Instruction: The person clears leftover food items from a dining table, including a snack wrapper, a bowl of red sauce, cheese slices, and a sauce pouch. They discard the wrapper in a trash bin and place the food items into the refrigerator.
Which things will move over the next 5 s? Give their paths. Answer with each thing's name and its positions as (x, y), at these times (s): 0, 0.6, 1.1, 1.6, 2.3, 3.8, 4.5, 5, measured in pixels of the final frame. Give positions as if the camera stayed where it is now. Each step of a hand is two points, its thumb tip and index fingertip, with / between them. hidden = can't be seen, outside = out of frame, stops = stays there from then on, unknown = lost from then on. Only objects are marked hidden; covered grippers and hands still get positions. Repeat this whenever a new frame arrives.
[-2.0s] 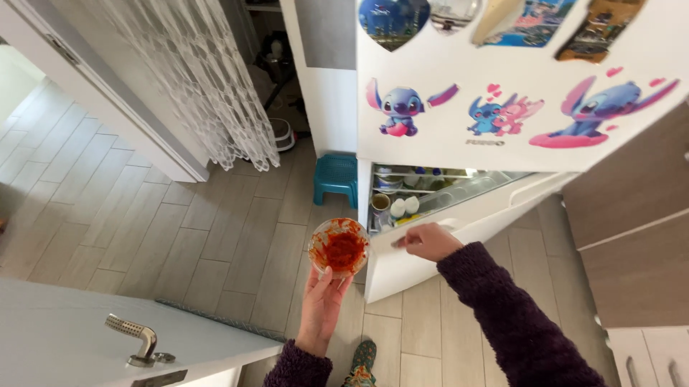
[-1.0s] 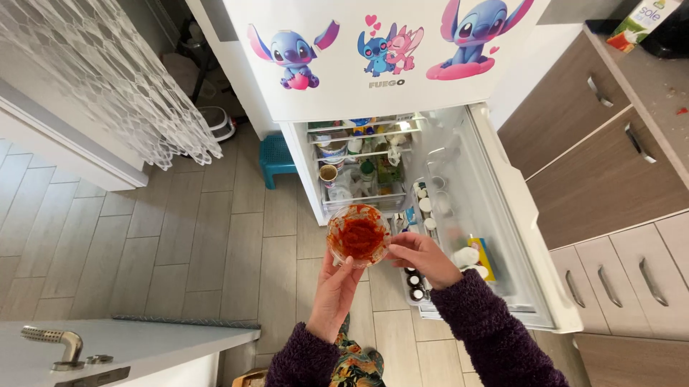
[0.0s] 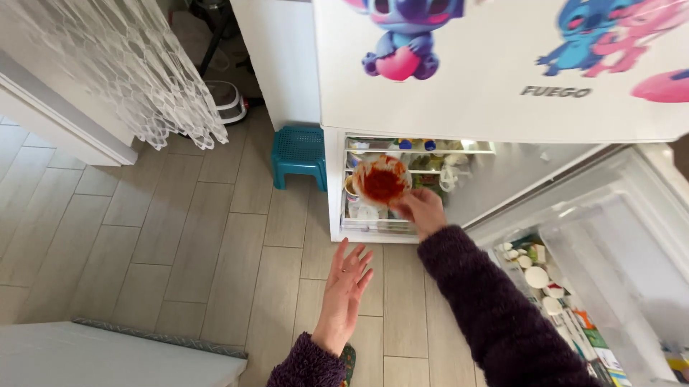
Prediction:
white lower refrigerator door: (598, 269) (598, 269) (598, 269) (598, 269) (607, 311) (666, 257) (675, 266) outside
left hand: (352, 259)/(348, 238) (350, 242)/(349, 226) (351, 237)/(351, 224) (360, 258)/(364, 249) outside outside outside outside
right hand: (398, 200)/(404, 195) (379, 133)/(381, 126) (367, 138)/(366, 134) (388, 225)/(386, 218) outside outside outside outside

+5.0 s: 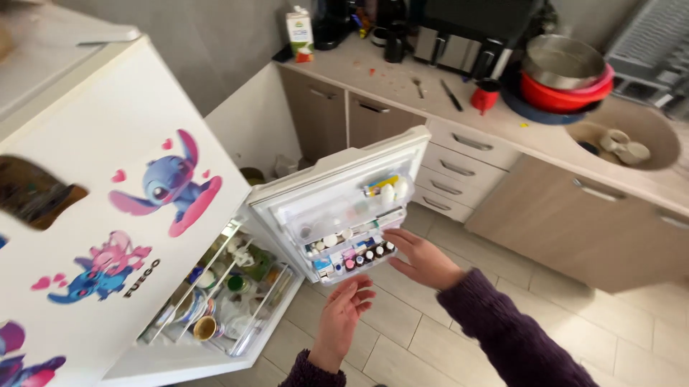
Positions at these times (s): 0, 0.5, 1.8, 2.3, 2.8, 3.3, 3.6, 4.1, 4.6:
left hand: (355, 284)/(368, 278) (499, 300)/(516, 298) outside outside unknown
right hand: (388, 260)/(382, 236) (598, 370)/(598, 343) outside unknown

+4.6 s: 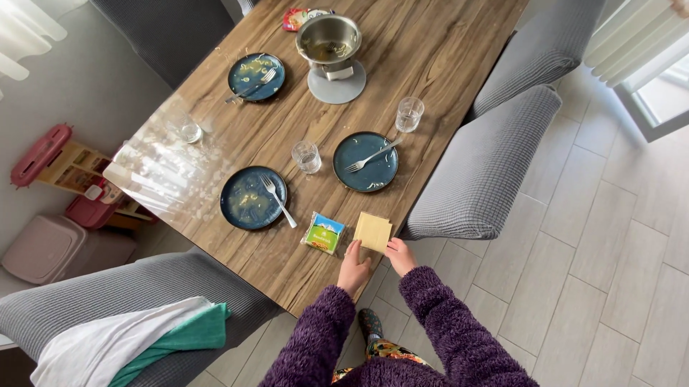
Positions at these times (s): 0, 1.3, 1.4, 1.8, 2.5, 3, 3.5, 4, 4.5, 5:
yellow cheese slices: (372, 231) (378, 237) (371, 240) (309, 285) outside outside outside outside hidden hidden
left hand: (370, 261)/(361, 241) (365, 245)/(365, 235) (359, 248)/(358, 236) (298, 296)/(298, 275) outside outside outside outside outside outside
right hand: (384, 254)/(394, 238) (376, 245)/(391, 234) (373, 248)/(387, 235) (325, 284)/(326, 273) outside outside outside outside outside outside

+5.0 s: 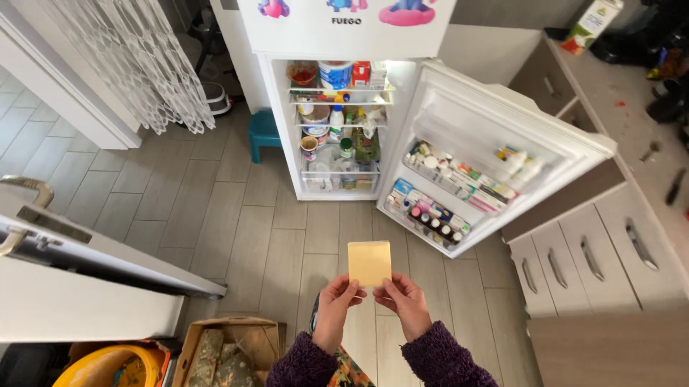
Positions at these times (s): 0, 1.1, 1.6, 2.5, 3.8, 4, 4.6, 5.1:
yellow cheese slices: (369, 263) (366, 93) hidden hidden (454, 108) hidden hidden hidden
left hand: (356, 280)/(363, 276) (331, 143)/(334, 145) (342, 137)/(345, 139) (349, 155)/(352, 153) outside outside outside unknown
right hand: (385, 280)/(380, 275) (381, 115)/(382, 112) (386, 107)/(384, 106) (371, 142)/(374, 138) outside outside outside unknown

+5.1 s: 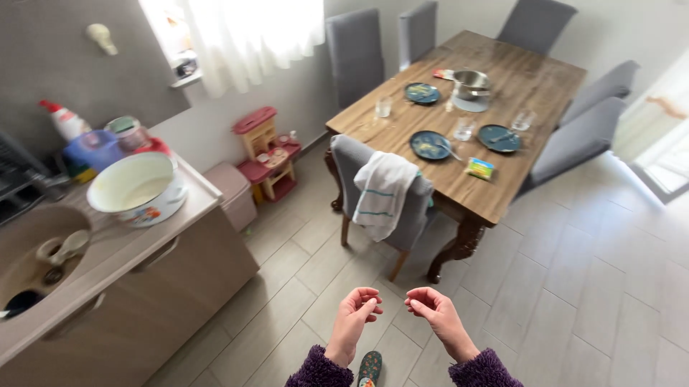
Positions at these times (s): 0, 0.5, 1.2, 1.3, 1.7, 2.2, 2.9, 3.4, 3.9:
green and blue cheese packet: (480, 169) (480, 169) (480, 169) (480, 169) (480, 169) (481, 169) (480, 172) (488, 170) (474, 151)
left hand: (374, 301)/(378, 295) (416, 237)/(421, 234) (472, 194)/(477, 194) (476, 191)/(481, 190) (490, 169)/(492, 168) (483, 168)/(473, 165) (484, 169)/(470, 166) (492, 167)/(486, 167) (482, 142)/(476, 142)
right hand: (411, 301)/(407, 298) (450, 245)/(445, 243) (511, 207)/(511, 207) (516, 203)/(516, 202) (523, 168)/(520, 168) (508, 164)/(510, 166) (495, 162)/(499, 168) (505, 155)/(508, 159) (491, 142)/(484, 145)

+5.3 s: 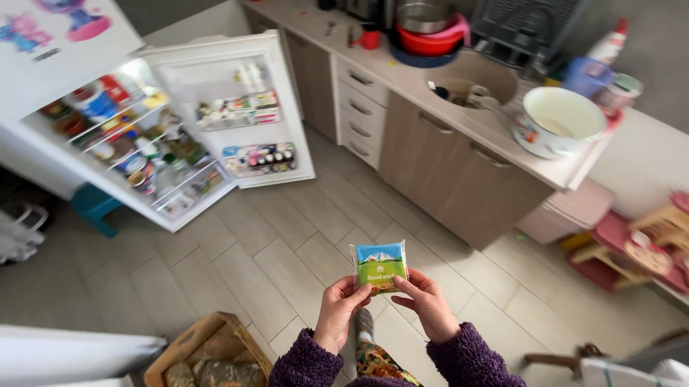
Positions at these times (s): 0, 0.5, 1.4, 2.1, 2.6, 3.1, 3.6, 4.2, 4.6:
green and blue cheese packet: (380, 267) (287, 203) (204, 142) (153, 127) (147, 108) hidden hidden hidden hidden
left hand: (372, 286)/(371, 279) (284, 219)/(285, 217) (204, 154)/(207, 153) (142, 144)/(143, 145) (135, 140)/(135, 139) (141, 139)/(141, 138) (144, 142)/(144, 140) (151, 131)/(154, 130) (172, 114)/(176, 115)
right hand: (396, 279)/(391, 274) (306, 208)/(300, 207) (218, 150)/(219, 150) (162, 130)/(166, 131) (154, 111)/(155, 113) (149, 100)/(150, 100) (151, 103)/(151, 105) (153, 117)/(152, 120) (169, 103)/(169, 106)

